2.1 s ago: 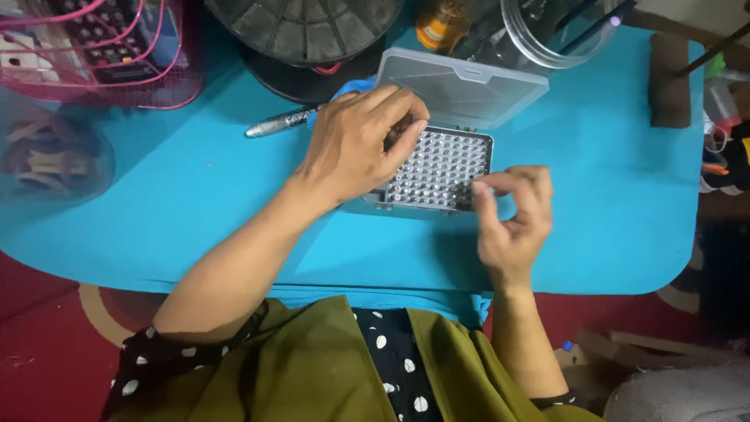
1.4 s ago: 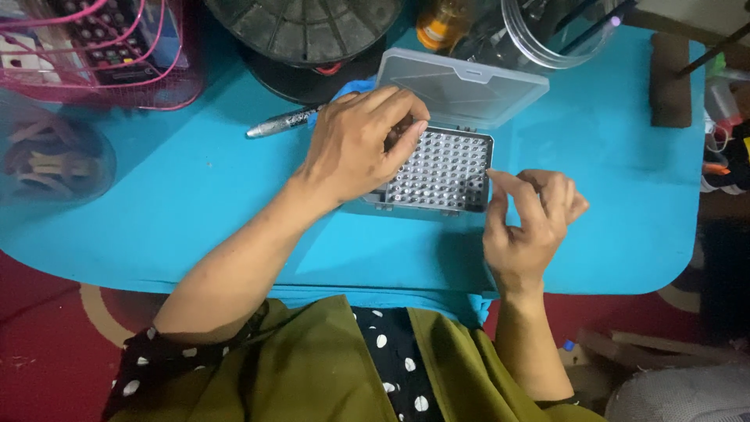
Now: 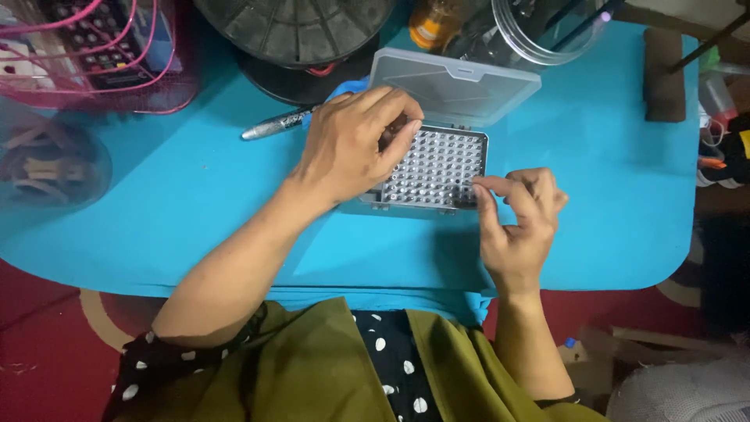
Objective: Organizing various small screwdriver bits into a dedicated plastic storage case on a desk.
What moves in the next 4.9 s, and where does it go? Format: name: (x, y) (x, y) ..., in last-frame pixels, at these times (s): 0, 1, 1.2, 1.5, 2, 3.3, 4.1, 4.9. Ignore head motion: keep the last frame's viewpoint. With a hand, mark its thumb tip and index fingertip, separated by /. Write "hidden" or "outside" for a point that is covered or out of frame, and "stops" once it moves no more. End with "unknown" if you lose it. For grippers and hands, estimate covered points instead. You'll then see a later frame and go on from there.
right hand: (475, 189)/(480, 184) (480, 202)/(459, 183) (464, 205)/(463, 192) (448, 210)/(457, 203) (475, 189)/(482, 187) (470, 202)/(476, 194) (446, 206)/(455, 201) (481, 192)/(488, 190)

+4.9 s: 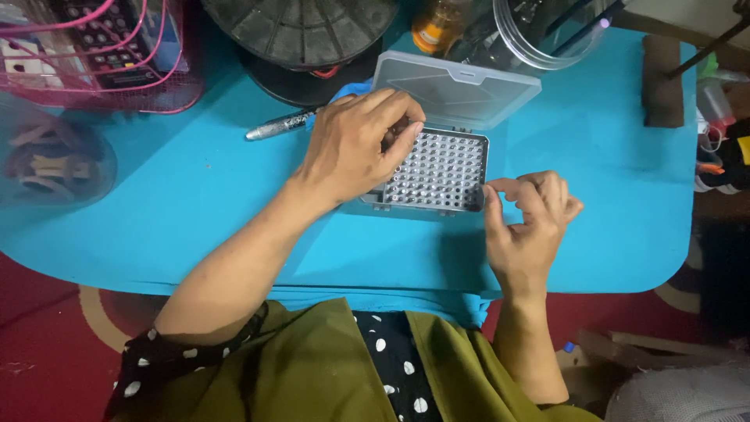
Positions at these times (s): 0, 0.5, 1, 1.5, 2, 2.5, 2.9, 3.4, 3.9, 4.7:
left hand: (418, 125)/(413, 121) (419, 123)/(413, 119) (417, 124)/(411, 123) (419, 124)/(414, 120) (417, 125)/(412, 120) (417, 125)/(412, 121) (416, 120)/(410, 116) (415, 116)/(407, 111) (416, 100)/(405, 104) (418, 106)/(405, 107)
right hand: (483, 191)/(490, 190) (495, 207)/(481, 183) (450, 199)/(458, 192) (453, 195)/(462, 192) (451, 201)/(460, 194) (451, 196)/(458, 192) (479, 191)/(488, 185) (470, 148)/(474, 142) (490, 189)/(496, 183) (482, 194)/(488, 189)

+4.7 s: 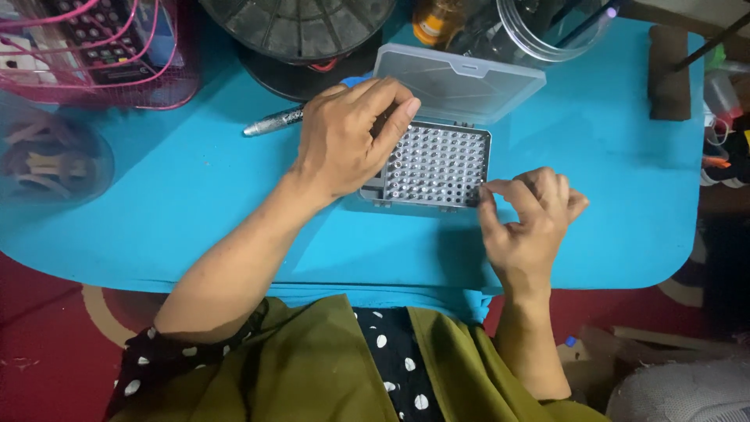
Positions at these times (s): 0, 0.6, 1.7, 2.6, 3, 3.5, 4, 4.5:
right hand: (481, 193)/(487, 188) (450, 208)/(455, 196) (453, 200)/(459, 198) (475, 191)/(483, 191) (476, 192)/(480, 187) (455, 198)/(461, 192) (434, 206)/(445, 202) (429, 202)/(433, 198)

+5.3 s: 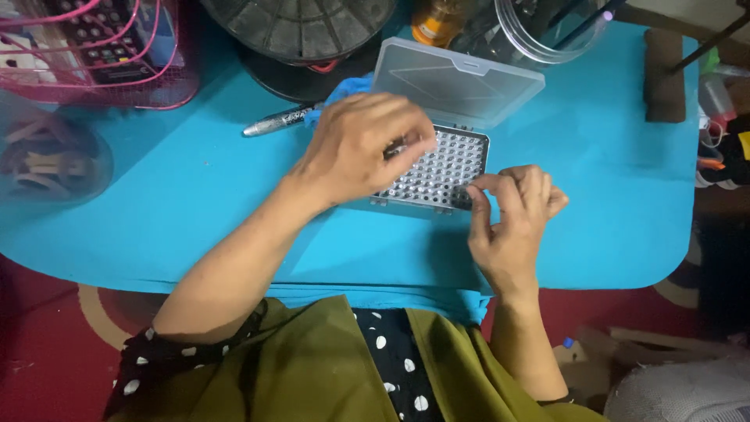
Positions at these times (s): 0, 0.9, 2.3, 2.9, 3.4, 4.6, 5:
clear plastic screwdriver bit case with hinged lid: (442, 134) (442, 134) (434, 118) (435, 118) (432, 122) (415, 140) (414, 142)
left hand: (430, 145)/(418, 137) (414, 208)/(424, 195) (461, 183)/(465, 169) (454, 186)/(457, 169) (445, 195)/(452, 180) (350, 161)/(340, 108) (353, 136)/(344, 95)
right hand: (470, 189)/(474, 187) (491, 182)/(490, 180) (491, 96)/(475, 113) (494, 95)/(476, 100) (493, 96)/(474, 98) (475, 101)/(447, 116) (473, 108)/(458, 105)

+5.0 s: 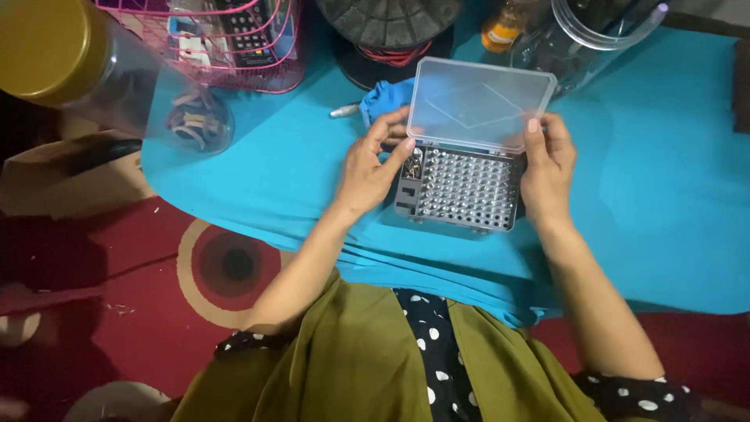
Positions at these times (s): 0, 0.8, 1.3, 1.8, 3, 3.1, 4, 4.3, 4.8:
small silver screwdriver bit: hidden hidden hidden hidden hidden hidden hidden (445, 157) (486, 202)
left hand: (413, 143)/(410, 109) (436, 149)/(435, 142) (436, 151)/(433, 143) (442, 143)/(434, 135) (442, 190)/(441, 183) (431, 169)/(428, 161) (439, 166)/(435, 155) (440, 163)/(434, 155) (480, 205)/(475, 197)
right hand: (530, 124)/(517, 123) (534, 193)/(527, 174) (536, 190)/(528, 173) (531, 190)/(527, 172) (528, 194)/(524, 176) (527, 194)/(524, 177) (529, 195)/(524, 177) (527, 195)/(522, 177) (507, 218)/(514, 206)

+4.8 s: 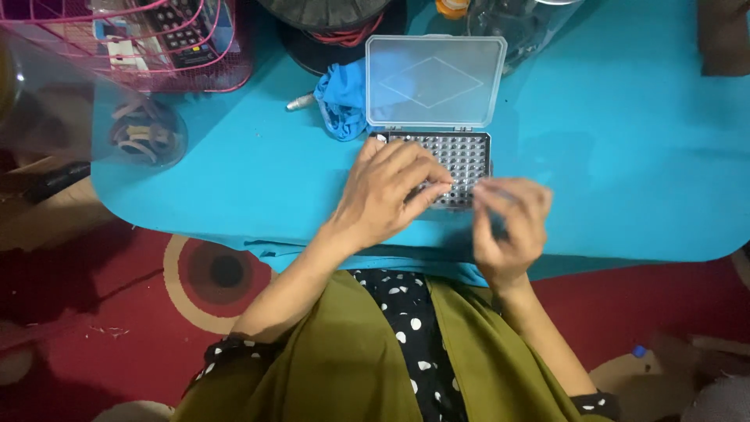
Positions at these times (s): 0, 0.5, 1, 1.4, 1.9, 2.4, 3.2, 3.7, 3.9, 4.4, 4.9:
small silver screwdriver bit: (452, 185) (450, 196) (446, 199) (441, 200) hidden hidden hidden hidden hidden hidden hidden
small silver screwdriver bit: hidden hidden hidden hidden hidden hidden hidden (436, 168) (460, 197) (455, 201) hidden
left hand: (447, 190)/(440, 181) (446, 204)/(440, 193) (387, 150)/(385, 120) (388, 153)/(391, 126) (388, 152)/(392, 130) (400, 158)/(396, 149) (404, 159)/(399, 144) (433, 173)/(429, 163) (453, 199)/(451, 189) (448, 207)/(449, 192) (419, 200)/(427, 178)
right hand: (479, 197)/(485, 185) (446, 205)/(458, 195) (446, 208)/(454, 200) (441, 209)/(443, 200) (436, 211)/(437, 200) (501, 180)/(501, 166) (503, 170)/(504, 174) (502, 172)/(502, 176) (500, 171)/(499, 176) (499, 170)/(499, 174) (502, 170)/(502, 169)

